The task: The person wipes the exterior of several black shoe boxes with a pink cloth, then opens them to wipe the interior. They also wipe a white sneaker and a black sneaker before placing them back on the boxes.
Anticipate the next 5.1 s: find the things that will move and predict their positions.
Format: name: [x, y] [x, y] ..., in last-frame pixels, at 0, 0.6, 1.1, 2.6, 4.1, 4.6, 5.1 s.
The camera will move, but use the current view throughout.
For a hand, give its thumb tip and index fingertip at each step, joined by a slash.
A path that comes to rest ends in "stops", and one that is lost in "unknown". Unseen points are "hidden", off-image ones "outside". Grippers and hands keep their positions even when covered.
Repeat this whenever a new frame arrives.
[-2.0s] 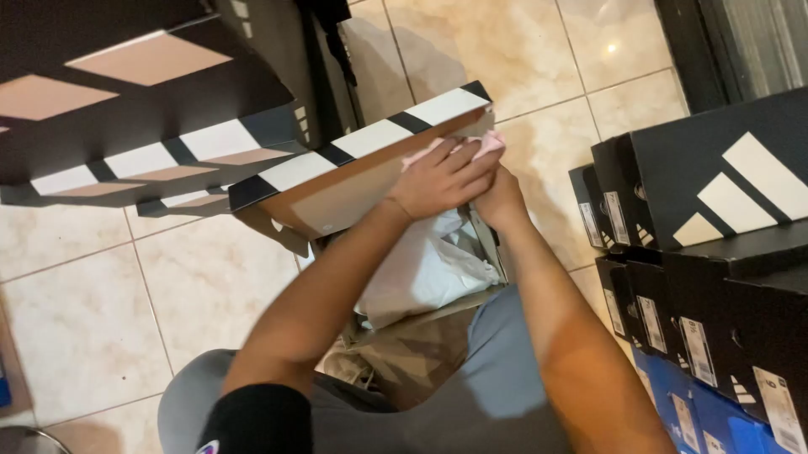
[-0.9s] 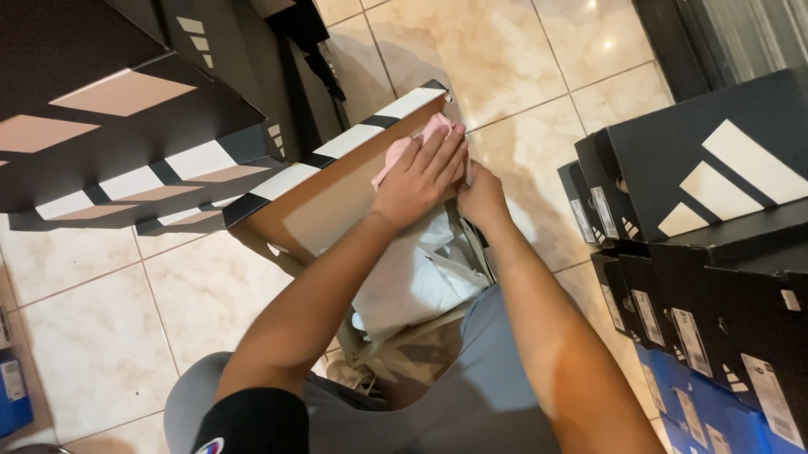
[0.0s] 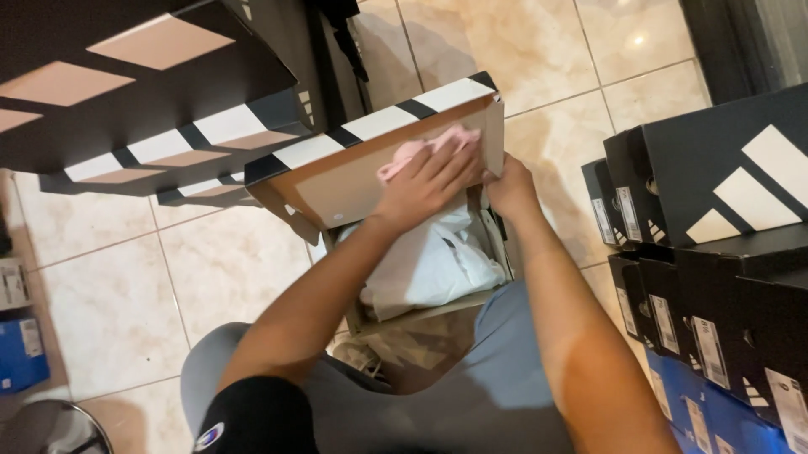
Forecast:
pink cloth: [429, 154] [291, 340] [315, 294] [490, 250] [500, 201] [497, 209] [486, 191]
black Adidas shoe box: [398, 221] [404, 219] [443, 238] [625, 169] [785, 142] [712, 190] [712, 190]
black Adidas shoe box: hidden hidden [402, 189] [402, 189] [402, 189] [402, 189] [465, 196]
left hand: [456, 177]/[472, 159] [298, 342]/[302, 338] [327, 280]/[345, 268] [536, 200]/[523, 205] [503, 148]/[515, 150] [411, 192]/[397, 177] [413, 211]/[390, 204]
right hand: [487, 172]/[498, 157] [490, 174]/[491, 163] [521, 175]/[514, 158] [739, 64]/[804, 70] [761, 86]/[794, 58] [504, 221]/[513, 194] [472, 207]/[461, 200]

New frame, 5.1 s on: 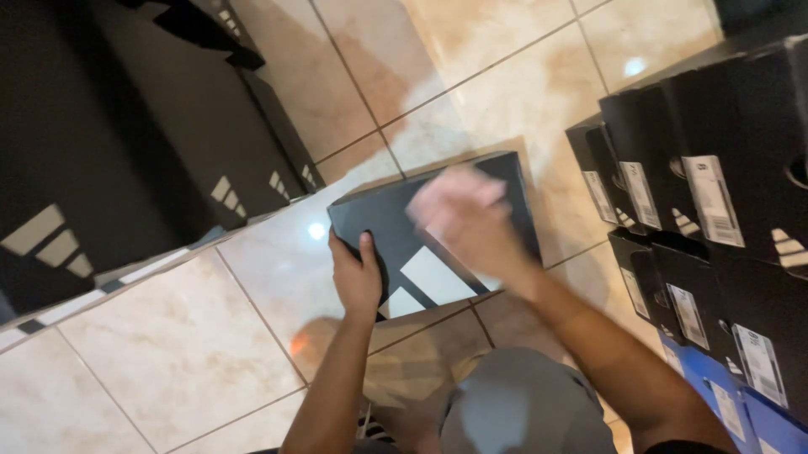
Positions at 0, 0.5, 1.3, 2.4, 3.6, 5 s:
pink cloth: [454, 198] [436, 168] [510, 171] [575, 273] [613, 177] [626, 204]
black Adidas shoe box: [429, 240] [436, 246] [427, 244] [487, 231] [547, 183] [527, 182]
left hand: [366, 234]/[335, 226] [381, 234]/[350, 224] [356, 229]/[348, 210] [408, 242]/[349, 226] [519, 233]/[508, 221] [471, 263]/[477, 231]
right hand: [439, 223]/[424, 217] [398, 187]/[408, 182] [472, 187]/[471, 152] [591, 249]/[609, 239] [600, 175]/[631, 161] [614, 209]/[631, 193]

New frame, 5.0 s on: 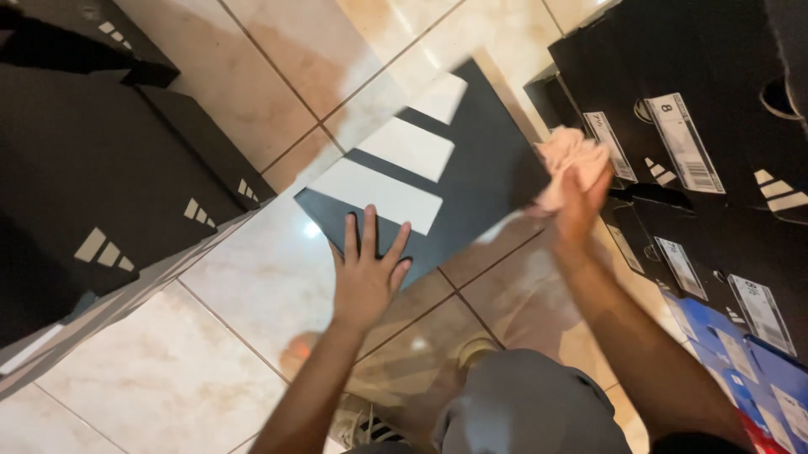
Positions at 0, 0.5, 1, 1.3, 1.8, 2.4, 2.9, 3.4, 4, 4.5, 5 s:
pink cloth: [569, 164] [566, 146] [460, 282] [352, 339] [291, 295] [319, 298] [357, 314] [305, 274] [617, 330] [571, 255] [493, 299]
black Adidas shoe box: [419, 174] [438, 174] [380, 213] [349, 241] [348, 245] [357, 232] [364, 229] [362, 239] [459, 163] [439, 174] [434, 226]
left hand: [410, 259]/[409, 224] [366, 224]/[380, 189] [240, 222]/[245, 169] [162, 301]/[195, 255] [223, 280]/[224, 247] [211, 273]/[231, 261] [202, 271]/[224, 260] [197, 272]/[225, 259] [409, 182]/[389, 129] [391, 177]/[352, 135] [387, 242]/[359, 208]
right hand: [557, 173]/[573, 151] [570, 142]/[575, 118] [506, 317]/[462, 261] [380, 381]/[339, 352] [295, 345]/[264, 324] [329, 355]/[294, 334] [370, 354]/[329, 360] [314, 310]/[289, 298] [587, 290]/[588, 262] [539, 226]/[541, 212] [472, 286]/[472, 271]

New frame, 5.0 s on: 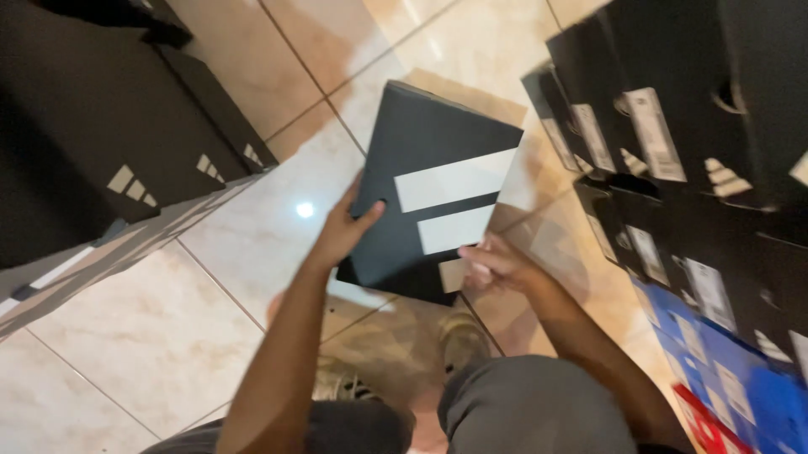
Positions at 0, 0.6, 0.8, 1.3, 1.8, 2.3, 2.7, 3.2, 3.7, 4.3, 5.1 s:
pink cloth: [480, 269] outside outside outside outside [723, 239] hidden hidden hidden hidden hidden
black Adidas shoe box: [432, 195] [560, 291] hidden hidden hidden outside outside stops
left hand: [389, 204]/[365, 174] [276, 342]/[255, 210] unknown
right hand: [462, 254]/[462, 243] [635, 449]/[600, 381] [704, 434]/[634, 374] outside outside outside/[777, 212] unknown

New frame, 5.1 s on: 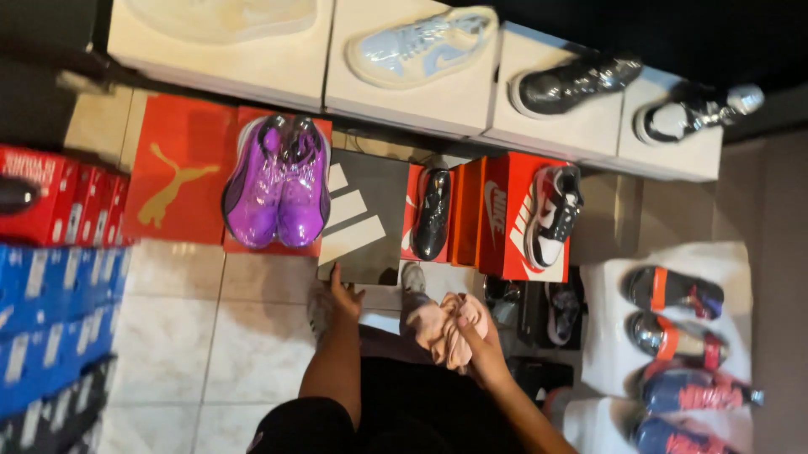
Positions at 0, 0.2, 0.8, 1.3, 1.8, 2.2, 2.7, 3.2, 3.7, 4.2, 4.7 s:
pink cloth: [448, 328] [464, 287] [388, 366] [390, 408] [434, 354] [399, 453] outside [384, 369] outside [391, 374] outside
black Adidas shoe box: [364, 217] [363, 225] [438, 351] outside outside outside outside outside outside [259, 448] outside
left hand: [337, 265]/[344, 261] [343, 266]/[320, 281] [389, 402]/[333, 402] outside outside outside outside outside outside outside outside
right hand: [463, 320]/[464, 297] [477, 277]/[478, 252] [404, 411]/[375, 396] outside/[339, 435] [409, 401]/[385, 376] outside outside [374, 374]/[355, 356] outside/[338, 446] [357, 399]/[330, 347] outside

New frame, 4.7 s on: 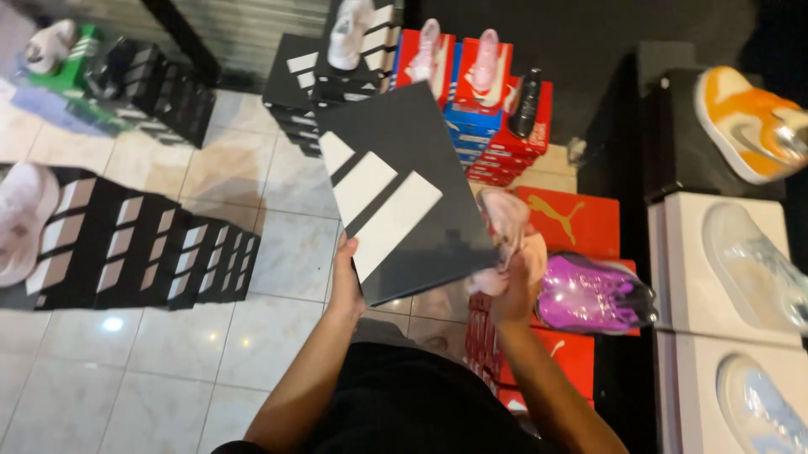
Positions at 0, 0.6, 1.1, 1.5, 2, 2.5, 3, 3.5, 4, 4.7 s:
pink cloth: [508, 237] [396, 157] [359, 153] [322, 7] outside [283, 50] [279, 35] [267, 21] [269, 24] [172, 37]
black Adidas shoe box: [407, 192] [341, 109] [345, 65] [261, 73] [256, 31] [302, 54] [298, 53] [295, 49] [301, 44] [301, 44]
left hand: [353, 241]/[349, 225] [305, 152]/[285, 145] [196, 73]/[195, 71] [153, 45]/[174, 86] [201, 40]/[220, 71] [265, 64]/[258, 92] [271, 62]/[267, 73] [273, 59]/[272, 76] [265, 30]/[269, 37] [42, 125]/[23, 130]
right hand: [505, 253]/[504, 241] [399, 132]/[391, 150] [383, 96]/[372, 103] outside outside [270, 40]/[286, 46] [272, 28]/[274, 32] [253, 10]/[268, 20] [268, 1]/[277, 10] [147, 12]/[147, 23]

